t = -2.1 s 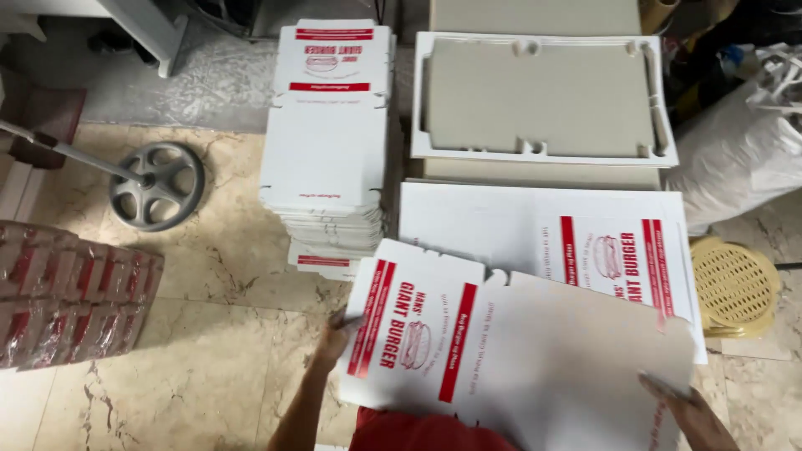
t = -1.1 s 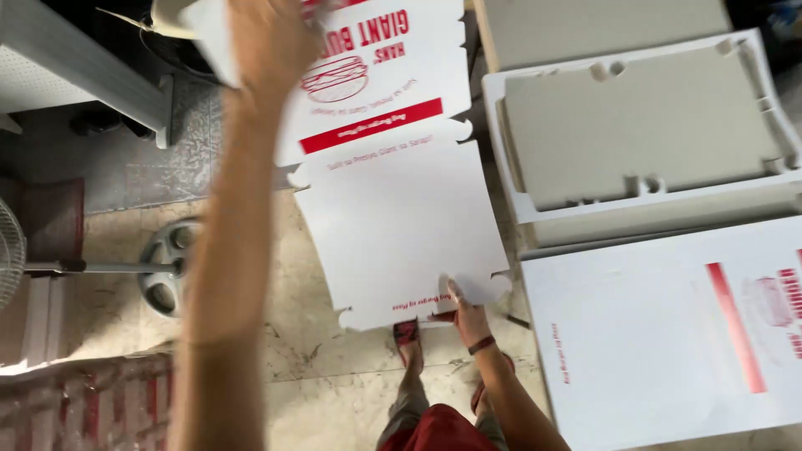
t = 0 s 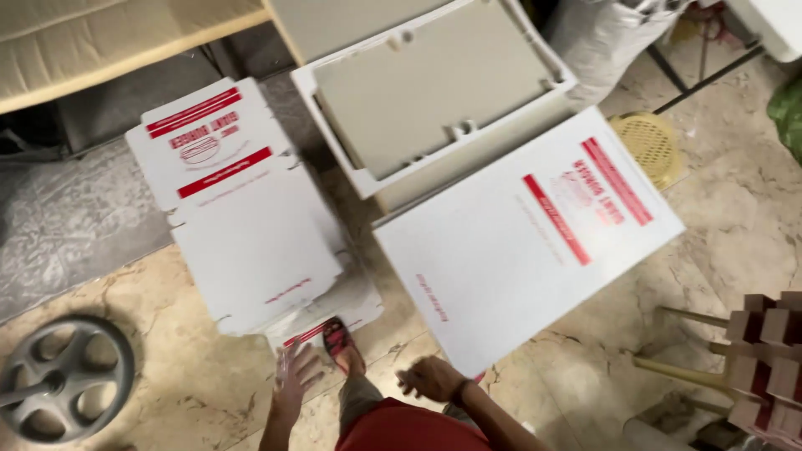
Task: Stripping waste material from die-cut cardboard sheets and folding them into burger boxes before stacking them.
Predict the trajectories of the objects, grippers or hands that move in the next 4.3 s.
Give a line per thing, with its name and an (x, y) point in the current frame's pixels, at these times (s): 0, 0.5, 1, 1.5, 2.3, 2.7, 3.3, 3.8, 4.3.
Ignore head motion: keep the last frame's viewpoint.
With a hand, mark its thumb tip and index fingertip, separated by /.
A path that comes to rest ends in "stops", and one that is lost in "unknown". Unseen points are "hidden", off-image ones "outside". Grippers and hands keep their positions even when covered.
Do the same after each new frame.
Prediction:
die-cut burger box sheet with waste border: (526, 238) (532, 240) (511, 240) (526, 233) (491, 248) (526, 241) (533, 235) (528, 248) (519, 247)
left hand: (283, 349)/(303, 340) (453, 353)/(428, 343) (456, 348)/(433, 348) (439, 353)/(420, 344) (509, 367)/(511, 343) (541, 304)/(547, 300) (463, 360)/(445, 353) (474, 352)/(441, 355) (653, 228)/(597, 198)
right hand: (398, 372)/(403, 389) (651, 308)/(654, 323) (657, 225)/(655, 221) (659, 227)/(659, 227) (662, 226)/(657, 220) (681, 249)/(642, 274) (672, 214)/(658, 212) (662, 242)/(647, 247) (669, 252)/(674, 267)

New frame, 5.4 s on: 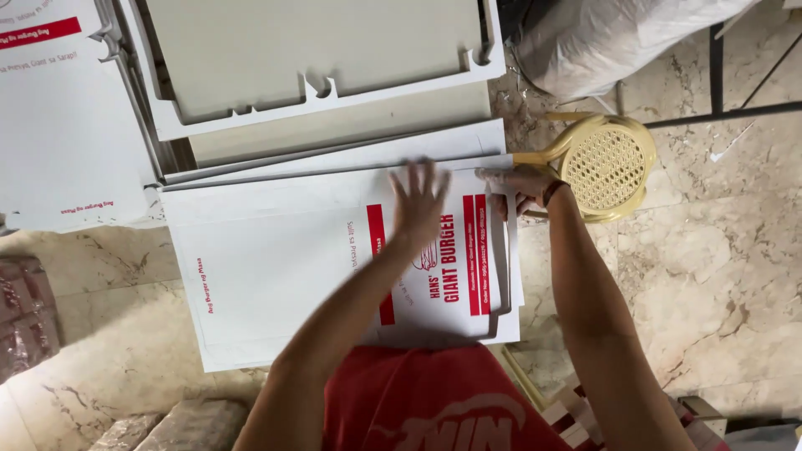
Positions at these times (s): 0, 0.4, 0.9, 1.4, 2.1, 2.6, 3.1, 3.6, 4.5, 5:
die-cut burger box sheet with waste border: (345, 266) (346, 265) (346, 259) (362, 248) (364, 251) (360, 255) (360, 260) (371, 255) (359, 264) (346, 268)
left hand: (435, 219)/(450, 176) (433, 253)/(460, 207) (387, 286)/(431, 268) (353, 333)/(397, 325) (358, 319)/(403, 310) (370, 328)/(407, 298) (367, 318)/(400, 295) (354, 319)/(390, 294) (278, 335)/(304, 304) (237, 340)/(281, 304)
right hand: (477, 171)/(492, 200) (461, 191)/(464, 202) (570, 287)/(562, 288) (399, 335)/(395, 346) (387, 330)/(392, 326) (385, 336)/(384, 338) (384, 333)/(378, 351) (380, 333)/(372, 352) (397, 351)/(393, 342) (259, 354)/(251, 373)

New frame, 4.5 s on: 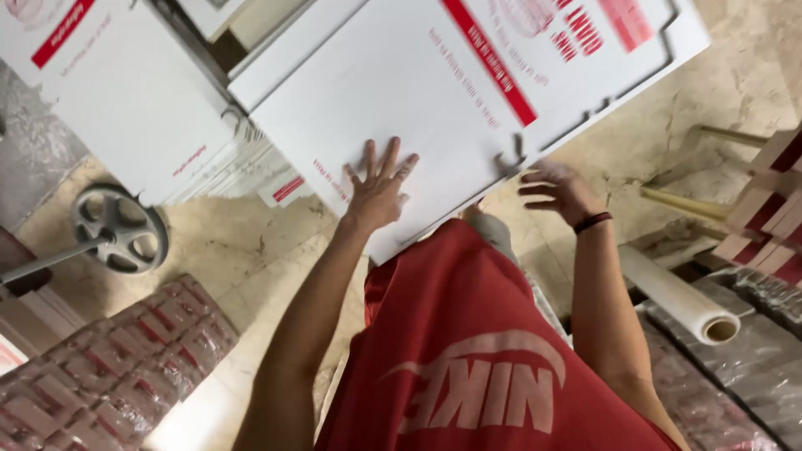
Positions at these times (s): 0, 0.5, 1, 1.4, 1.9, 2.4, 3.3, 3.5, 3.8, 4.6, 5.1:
die-cut burger box sheet with waste border: (457, 85) (443, 109) (443, 104) (445, 105) (441, 114) (445, 89) (491, 173) (523, 206) (465, 241) (461, 121) (439, 129)
left hand: (405, 202)/(416, 161) (369, 232)/(394, 177) (358, 223)/(395, 174) (361, 209)/(394, 178) (352, 212)/(377, 151) (361, 218)/(384, 153) (386, 265)/(388, 240) (401, 199)/(379, 131) (314, 42)/outside (266, 169)/(242, 148) (303, 207)/(286, 195)
right hand: (537, 170)/(527, 173) (394, 243)/(394, 266) (388, 247)/(391, 268) (389, 242)/(382, 267) (358, 249)/(356, 260) (359, 280)/(372, 280) (542, 306)/(544, 296) (604, 363)/(603, 380) (642, 428)/(641, 413) outside (674, 27)/(680, 38)

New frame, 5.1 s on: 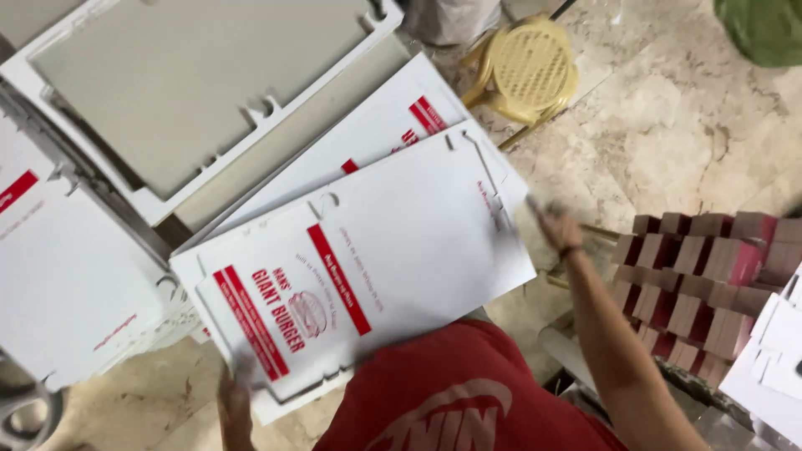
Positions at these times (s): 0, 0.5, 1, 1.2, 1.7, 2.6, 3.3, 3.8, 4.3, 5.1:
die-cut burger box sheet with waste border: (366, 269) (366, 234) (361, 235) (361, 231) (365, 236) (379, 231) (372, 231) (379, 235) (371, 236) (378, 241)
left hand: (242, 365)/(223, 355) (318, 324)/(252, 336) (498, 224)/(496, 177) (494, 219)/(495, 177) (497, 217)/(494, 178) (488, 222)/(493, 174) (394, 259)/(365, 251) (311, 382)/(289, 375) (412, 299)/(386, 252) (397, 279)/(387, 242)
right hand: (520, 200)/(528, 200) (513, 186)/(520, 195) (505, 202)/(525, 202) (506, 204)/(525, 206) (514, 215)/(531, 220) (512, 213)/(514, 222) (523, 220)/(511, 242) (414, 302)/(419, 302) (425, 288)/(419, 299) (433, 306)/(424, 313)

